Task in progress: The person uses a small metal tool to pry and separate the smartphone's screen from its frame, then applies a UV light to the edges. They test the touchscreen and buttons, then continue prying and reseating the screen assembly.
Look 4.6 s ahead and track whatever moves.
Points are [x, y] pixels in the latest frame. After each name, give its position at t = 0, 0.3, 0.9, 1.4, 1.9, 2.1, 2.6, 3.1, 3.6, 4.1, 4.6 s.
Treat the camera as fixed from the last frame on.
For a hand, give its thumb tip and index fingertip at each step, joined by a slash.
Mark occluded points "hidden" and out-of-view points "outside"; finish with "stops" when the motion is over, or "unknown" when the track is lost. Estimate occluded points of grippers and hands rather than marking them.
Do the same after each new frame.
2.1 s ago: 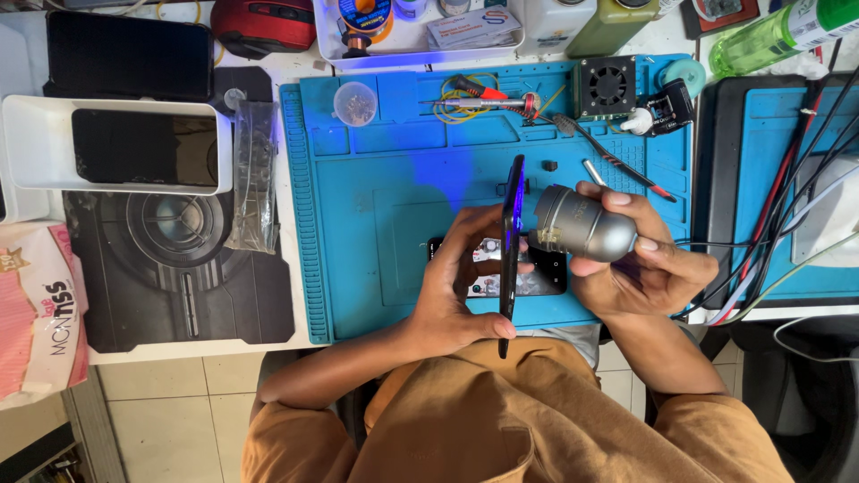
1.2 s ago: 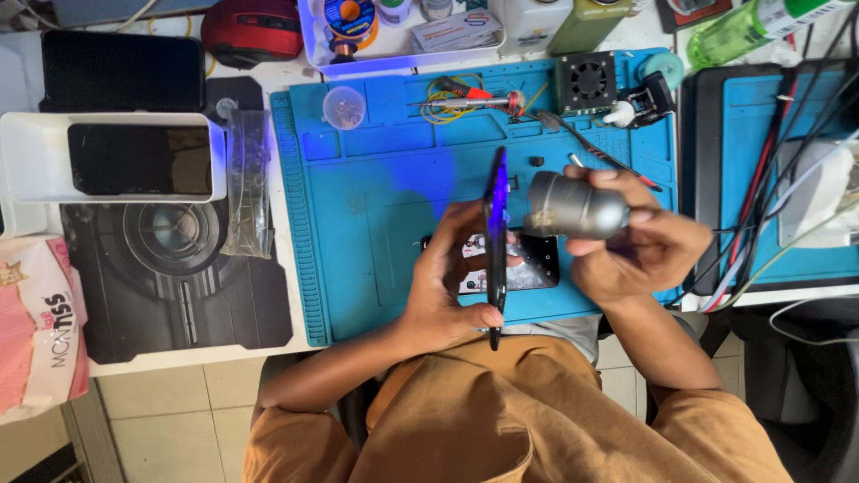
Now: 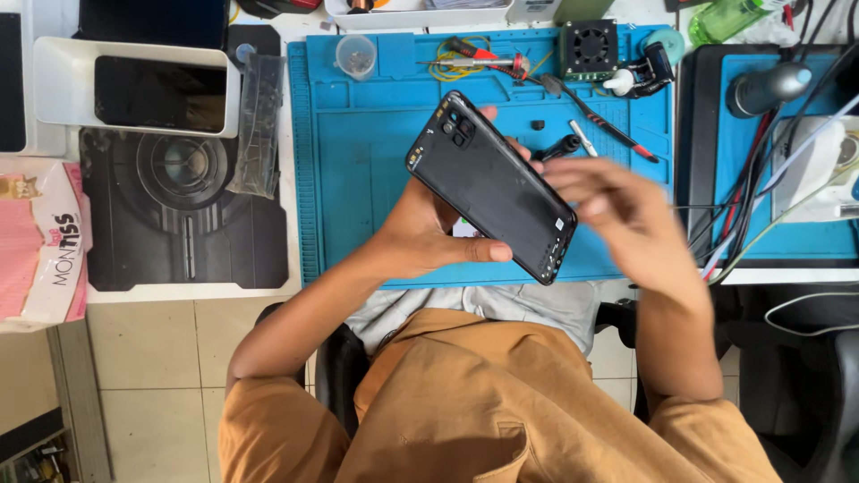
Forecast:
black phone back housing: [491, 188] [485, 192] [533, 144] [580, 115] [484, 154] [466, 134] [481, 171] [478, 171] [480, 172] [464, 177] [473, 175]
smartphone screen assembly: [480, 200] [480, 200] [478, 220] [476, 198] [412, 178] [426, 180] [432, 179] [434, 177] [437, 178] [437, 192] [458, 190]
left hand: [507, 258]/[485, 114] [487, 272]/[473, 123] [435, 258]/[425, 152] [465, 234]/[445, 108] [327, 135]/[383, 85] [342, 150]/[386, 111] [368, 141]/[378, 73] [365, 114]/[418, 87] [375, 111]/[416, 100] [435, 128]/[445, 127] [444, 141]/[444, 137]
right hand: [590, 203]/[561, 169] [557, 205]/[503, 188] [618, 156]/[530, 141] [663, 148]/[585, 116] [544, 195]/[490, 172] [515, 197]/[462, 178] [500, 208]/[454, 187] [495, 205]/[448, 185] [491, 207]/[458, 186] [491, 217]/[465, 193] [507, 211]/[507, 189]

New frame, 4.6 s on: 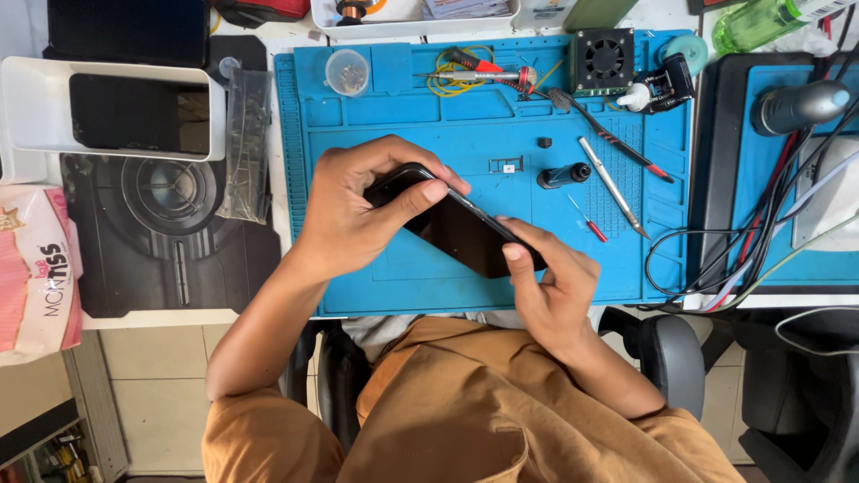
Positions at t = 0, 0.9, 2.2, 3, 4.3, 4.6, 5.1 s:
black phone back housing: [474, 212] [458, 236] [470, 221] [509, 205] [448, 208] [477, 208] [456, 189]
smartphone screen assembly: [458, 228] [449, 236] [455, 242] [472, 222] [446, 211] [461, 228] [446, 228]
left hand: [442, 184]/[443, 178] [466, 253]/[467, 225] [467, 226]/[469, 206] [410, 182]/[438, 163] [434, 217]/[402, 163] [467, 218]/[472, 192] [441, 203]/[436, 173]
right hand: [510, 245]/[510, 221] [490, 255]/[506, 238] [490, 244]/[505, 227] [513, 231]/[538, 206] [525, 239]/[537, 219] [522, 248]/[553, 201] [524, 271]/[543, 186]

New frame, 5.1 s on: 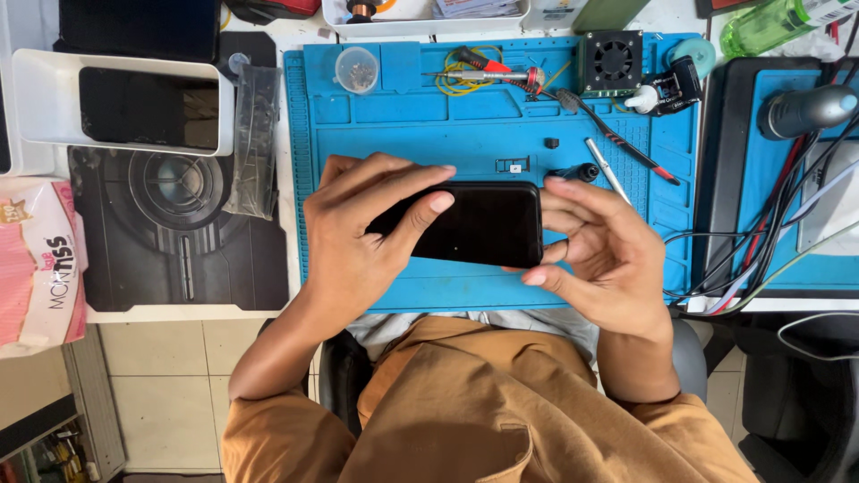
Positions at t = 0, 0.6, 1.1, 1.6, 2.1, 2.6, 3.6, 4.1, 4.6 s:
black phone back housing: [464, 185] [496, 168] [490, 183] [500, 200] [519, 216] [521, 227] [526, 231] [534, 213] [530, 221]
smartphone screen assembly: [454, 224] [486, 225] [491, 212] [496, 219] [517, 223] [518, 233] [520, 236] [532, 230] [525, 251]
left hand: [450, 199]/[446, 169] [485, 224]/[467, 190] [454, 212]/[472, 166] [454, 231]/[481, 192] [465, 246]/[489, 210] [468, 248]/[508, 214] [495, 238]/[499, 214] [500, 232]/[499, 210] [491, 240]/[498, 214]
right hand: [530, 269]/[551, 184] [516, 221]/[552, 170] [520, 202]/[545, 172] [525, 206]/[545, 183] [493, 239]/[506, 218] [501, 252]/[513, 233] [509, 248]/[522, 229] [564, 214]/[574, 201] [580, 220]/[589, 205]

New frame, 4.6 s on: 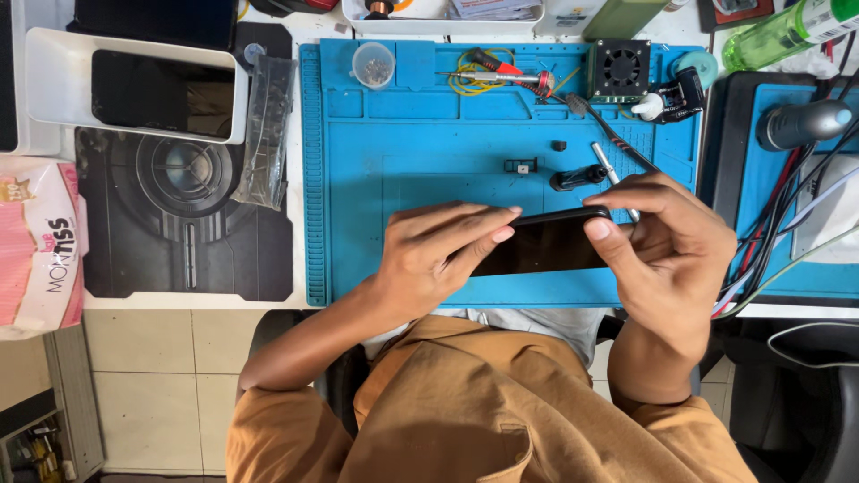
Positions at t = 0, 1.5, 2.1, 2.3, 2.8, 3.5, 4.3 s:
black phone back housing: [545, 216] [548, 227] [535, 155] [520, 194] [510, 213] [484, 197] [519, 223]
smartphone screen assembly: [540, 246] [545, 230] [537, 182] [517, 207] [510, 217] [485, 201] [519, 227]
left hand: [507, 234]/[516, 208] [482, 226]/[477, 210] [452, 161]/[454, 150] [492, 217]/[489, 173] [519, 228]/[513, 193] [493, 192]/[486, 178] [502, 237]/[500, 211]
right hand: [593, 217]/[602, 203] [650, 258]/[645, 228] [622, 213]/[614, 178] [569, 220]/[572, 201] [528, 220]/[532, 201] [502, 211]/[511, 193] [538, 232]/[553, 213]

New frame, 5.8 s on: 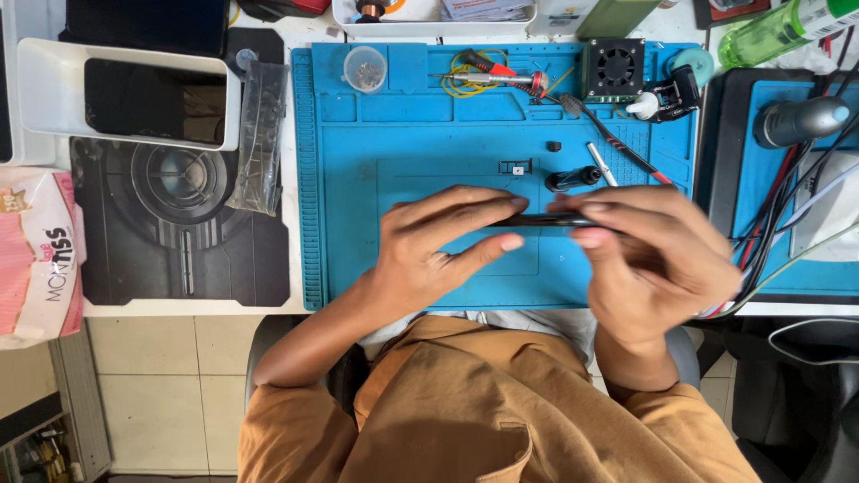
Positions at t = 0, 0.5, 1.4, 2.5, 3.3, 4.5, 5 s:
black phone back housing: [537, 219] [529, 201] [515, 222] [534, 225] [542, 212] stops
smartphone screen assembly: [534, 223] [525, 214] [483, 219] [502, 230] [492, 213] stops
left hand: [515, 238]/[511, 209] [482, 213]/[478, 196] [458, 178]/[440, 109] [526, 283]/[467, 131] [472, 212]/[434, 130] [459, 198]/[436, 128] [460, 197]/[436, 121]
right hand: [574, 221]/[590, 204] [565, 226]/[589, 191] [525, 237]/[530, 124] [535, 250]/[522, 127] [557, 217]/[496, 205] [557, 214]/[488, 203] [552, 203]/[485, 195]

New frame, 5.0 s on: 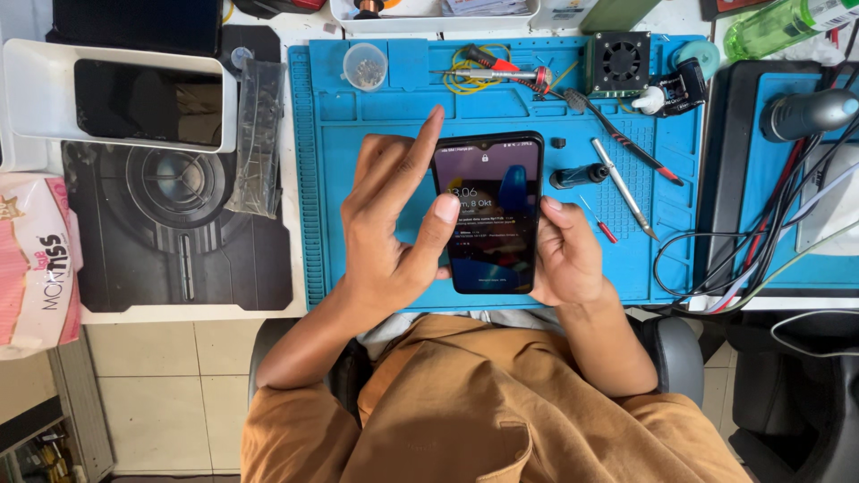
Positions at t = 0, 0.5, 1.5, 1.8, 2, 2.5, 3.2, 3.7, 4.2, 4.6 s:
black phone back housing: [540, 215] [541, 214] [487, 224] [491, 229] [498, 229] [500, 229] [506, 231] [513, 236] stops
smartphone screen assembly: [489, 213] [490, 214] [471, 222] [475, 227] [474, 222] [471, 217] [476, 224] [484, 232] stops
left hand: [457, 198]/[432, 120] [458, 198]/[433, 120] [495, 275]/[429, 111] [500, 292]/[429, 115] [503, 288]/[418, 115] [510, 276]/[406, 117] [513, 279]/[422, 117] [515, 286]/[434, 116] stops
right hand: [551, 200]/[483, 192] [552, 198]/[494, 186] [497, 254]/[507, 198] [485, 250]/[506, 213] [488, 244]/[512, 211] [493, 243]/[513, 218] [514, 234]/[522, 221] [520, 215]/[522, 218] [516, 220]/[527, 215] [524, 220]/[525, 217]

